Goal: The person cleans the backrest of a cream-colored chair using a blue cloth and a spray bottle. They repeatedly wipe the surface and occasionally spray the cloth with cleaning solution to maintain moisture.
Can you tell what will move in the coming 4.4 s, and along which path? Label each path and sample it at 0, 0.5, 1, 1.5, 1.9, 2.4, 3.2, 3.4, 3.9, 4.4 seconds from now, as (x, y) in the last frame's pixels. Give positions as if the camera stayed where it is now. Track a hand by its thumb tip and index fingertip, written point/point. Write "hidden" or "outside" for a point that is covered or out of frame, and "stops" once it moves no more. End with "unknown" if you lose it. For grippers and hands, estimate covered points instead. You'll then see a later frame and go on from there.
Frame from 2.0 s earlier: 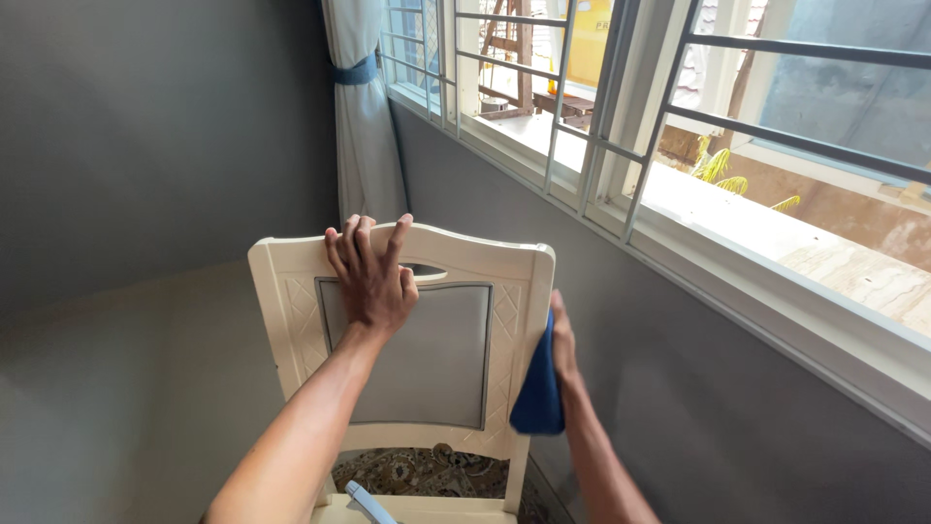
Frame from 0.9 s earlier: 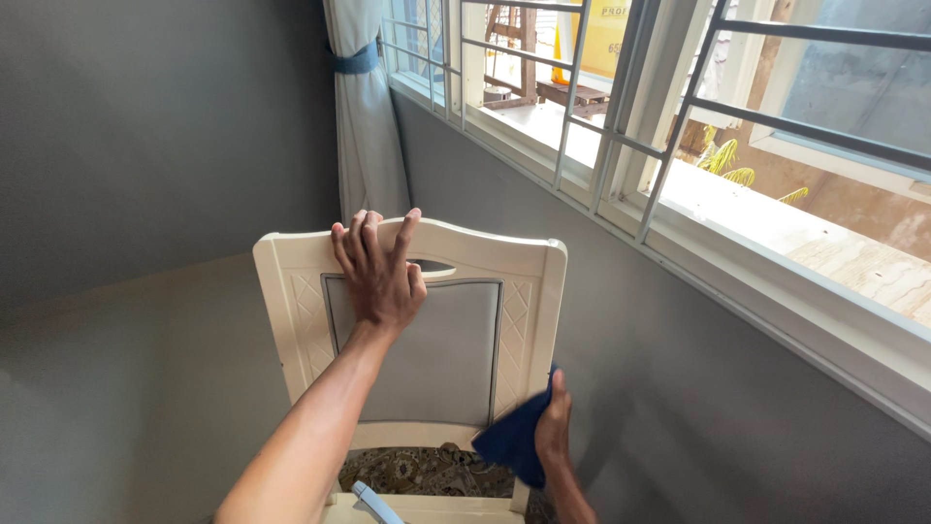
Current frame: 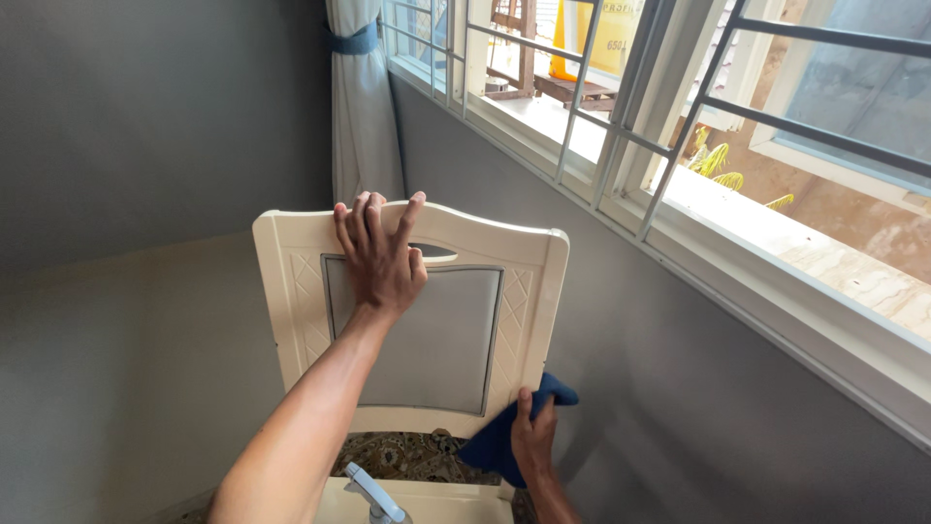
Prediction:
blue cloth: (509, 432) (533, 265) (484, 253) (440, 252) (342, 267) (315, 265) (340, 280) (341, 336) (342, 368) (343, 375)
left hand: (410, 247)/(417, 193) (408, 242)/(412, 192) (400, 206)/(373, 159) (402, 213)/(394, 179) (293, 223)/(310, 178) (274, 246)/(247, 219) (299, 251)/(257, 231) (313, 309)/(270, 287) (313, 344)/(286, 326) (322, 348)/(284, 331)
right hand: (525, 388)/(527, 388) (513, 218)/(536, 207) (422, 232)/(443, 203) (500, 204)/(502, 208) (489, 204)/(499, 220) (493, 205)/(502, 227) (494, 203)/(506, 225) (494, 202)/(505, 229) (494, 206)/(504, 223) (479, 200)/(503, 226)

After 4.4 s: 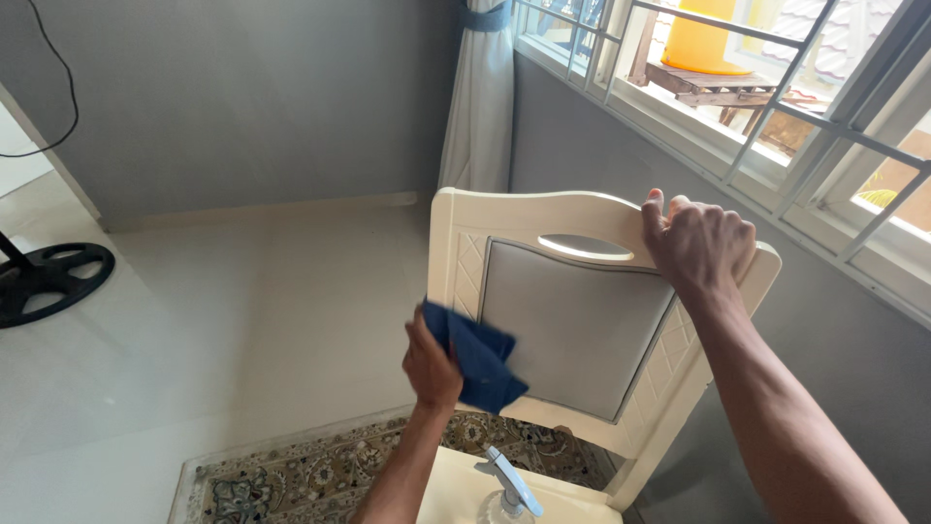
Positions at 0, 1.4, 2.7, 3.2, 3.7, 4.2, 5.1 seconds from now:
blue cloth: (474, 357) (472, 337) (487, 259) (451, 401) (478, 241) (455, 403) (455, 373)
left hand: (458, 326)/(422, 304) (450, 293)/(437, 284) (479, 214)/(426, 194) (444, 376)/(415, 364) (477, 215)/(453, 174) (445, 382)/(412, 355) (455, 365)/(426, 340)
right hand: (657, 195)/(673, 227) (668, 190)/(678, 229) stops

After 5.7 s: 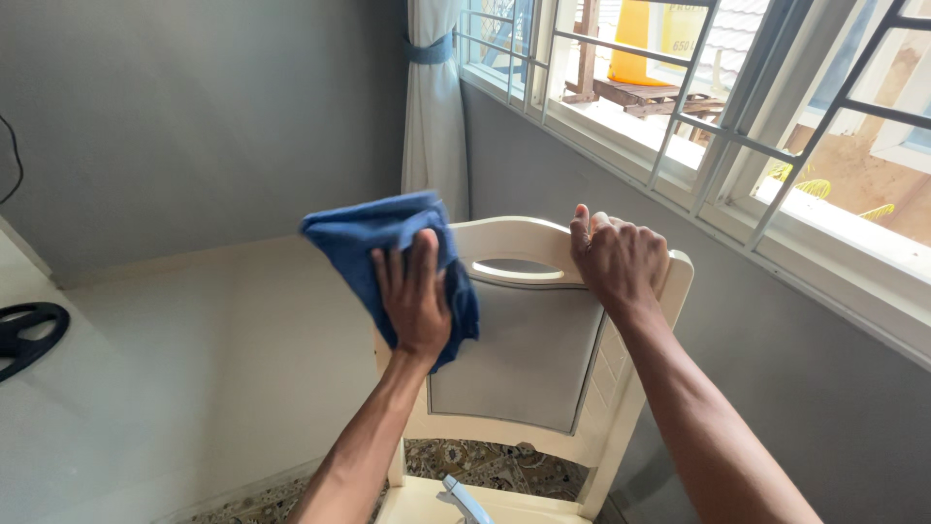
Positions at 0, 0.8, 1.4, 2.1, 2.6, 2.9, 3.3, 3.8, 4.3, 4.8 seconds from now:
blue cloth: (400, 272) (526, 349) (442, 345) (431, 400) (541, 400) (436, 354) (583, 338) (428, 309) (561, 347) (473, 333)
left hand: (443, 278)/(428, 243) (560, 372)/(570, 339) (474, 351)/(468, 318) (451, 427)/(481, 412) (562, 428)/(600, 413) (471, 385)/(481, 343) (614, 351)/(633, 323) (453, 316)/(442, 281) (588, 372)/(604, 340) (504, 355)/(509, 329)
right hand: (585, 207)/(596, 240) (590, 206)/(597, 247) (589, 205)/(595, 247) (584, 204)/(593, 244) (583, 209)/(594, 242) (583, 208)/(593, 243) (576, 199)/(584, 244) (563, 206)/(580, 252) (562, 210)/(580, 240) (561, 206)/(580, 251)

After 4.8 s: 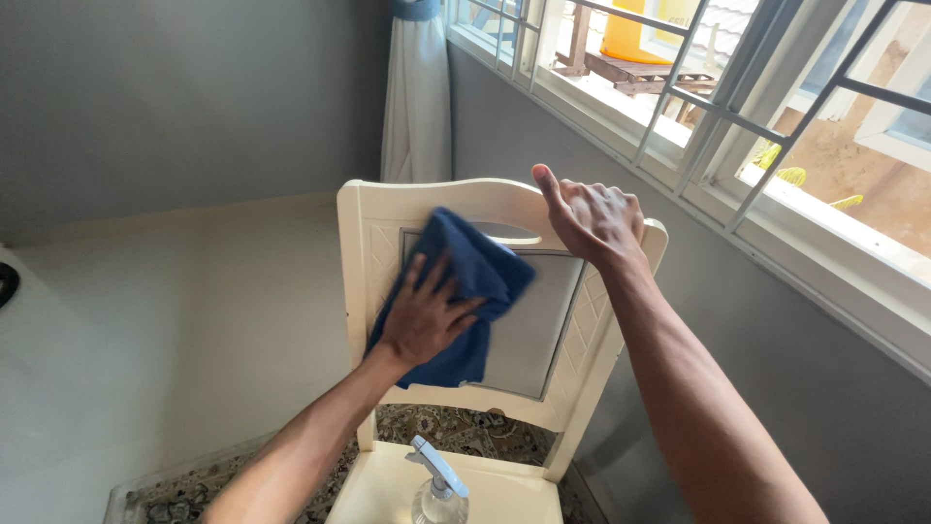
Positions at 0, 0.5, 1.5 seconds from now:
blue cloth: (448, 298) (460, 334) (409, 362)
left hand: (478, 321)/(485, 296) (480, 360)/(510, 334) (422, 395)/(457, 378)

